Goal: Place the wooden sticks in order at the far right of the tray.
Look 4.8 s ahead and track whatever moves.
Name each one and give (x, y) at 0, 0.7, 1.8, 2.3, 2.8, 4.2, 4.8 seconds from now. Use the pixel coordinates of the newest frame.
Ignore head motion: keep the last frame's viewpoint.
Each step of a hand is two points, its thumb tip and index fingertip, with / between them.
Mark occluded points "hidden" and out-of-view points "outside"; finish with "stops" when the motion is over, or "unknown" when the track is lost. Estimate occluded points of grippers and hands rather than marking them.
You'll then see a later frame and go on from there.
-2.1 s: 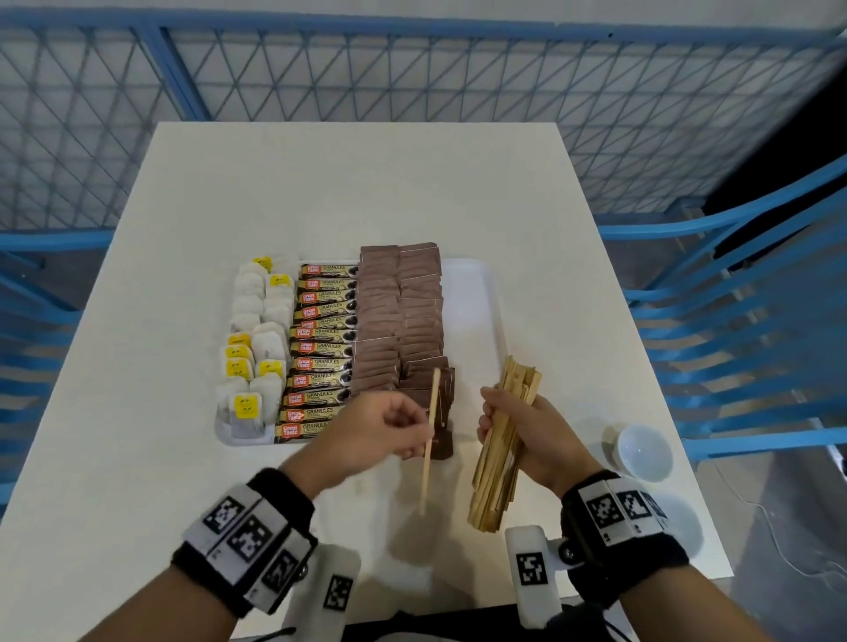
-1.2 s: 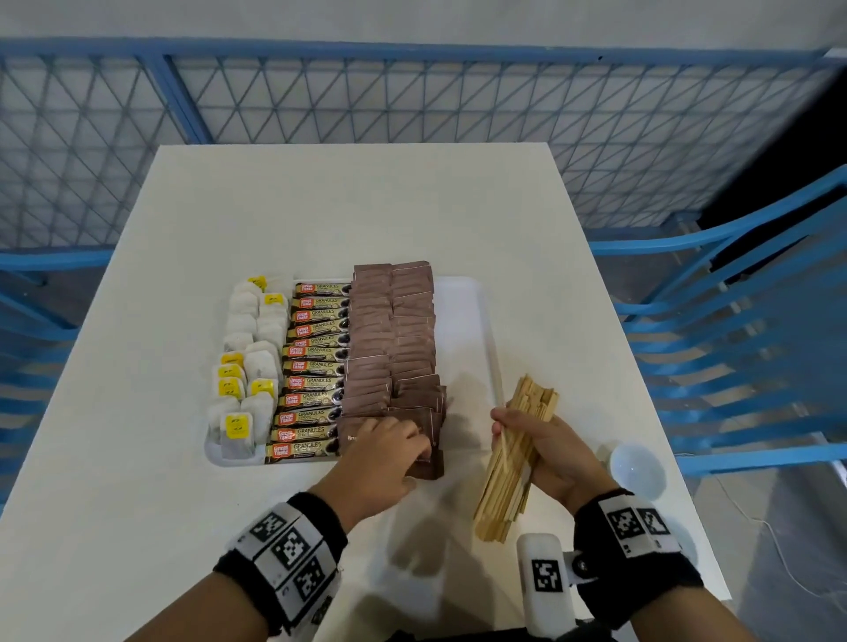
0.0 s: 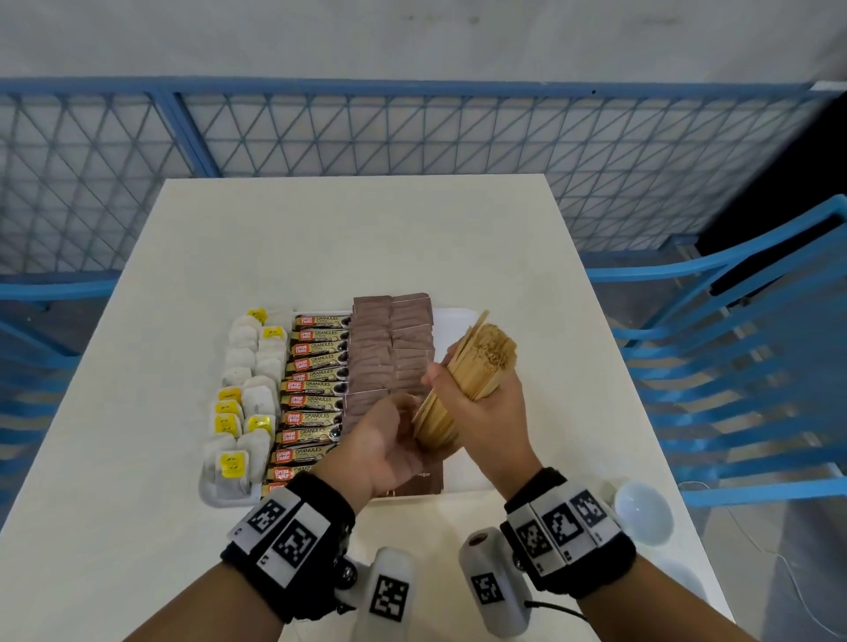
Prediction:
bundle of wooden sticks: (463, 384) (479, 413) (469, 401) (468, 403) (466, 401) (389, 283) (389, 283)
left hand: (424, 403)/(452, 405) (451, 399)/(465, 404) (455, 389)/(464, 389) (464, 394)/(468, 377) (498, 442)/(473, 411) (316, 466)/(264, 418) (245, 515)/(190, 440)
right hand: (433, 365)/(440, 359) (453, 381)/(456, 382) (461, 387)/(456, 394) (494, 380)/(486, 386) (491, 365)/(472, 344) (474, 416)/(487, 382) (464, 496)/(483, 409)

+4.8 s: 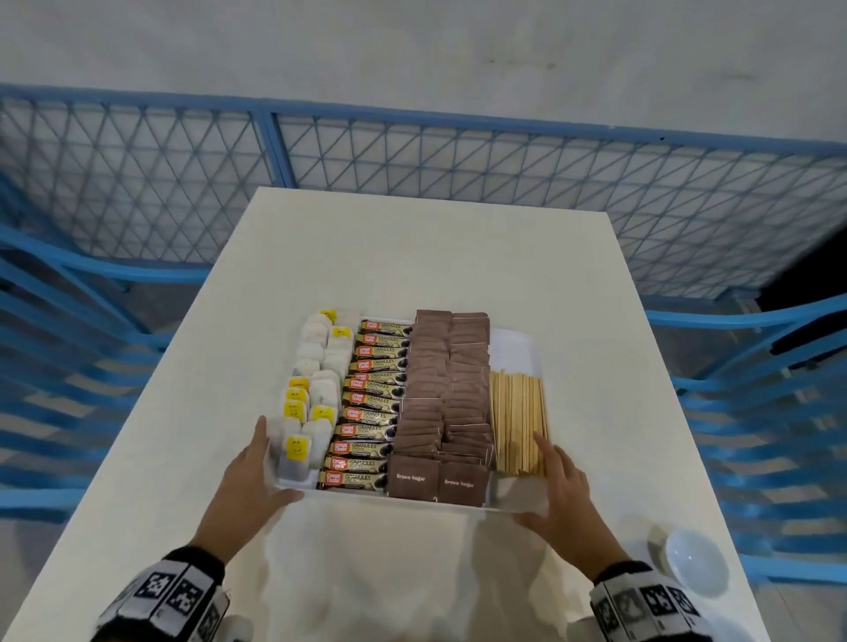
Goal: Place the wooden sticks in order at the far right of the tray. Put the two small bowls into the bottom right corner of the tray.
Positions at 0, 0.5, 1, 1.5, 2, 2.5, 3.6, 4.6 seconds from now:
white tray of sachets and tea bags: (413, 409) (389, 368) (370, 310) (364, 287) stops
small white bowl: (695, 563) (695, 563) hidden hidden hidden hidden (702, 457) (515, 277)
small white bowl: (727, 631) hidden hidden hidden hidden hidden (717, 514) (507, 266)
left hand: (301, 497)/(261, 420) (300, 440)/(255, 374) (281, 367)/(246, 320) (279, 333)/(257, 302) (286, 356)/(269, 315) (557, 475)/(569, 477) (643, 500)/(654, 438) (512, 326)/(501, 285)
right hand: (508, 513)/(535, 431) (479, 457)/(506, 385) (449, 386)/(476, 323) (442, 360)/(466, 302) (463, 363)/(488, 319) (617, 513)/(609, 503) (662, 542)/(700, 490) (494, 288)/(508, 255)

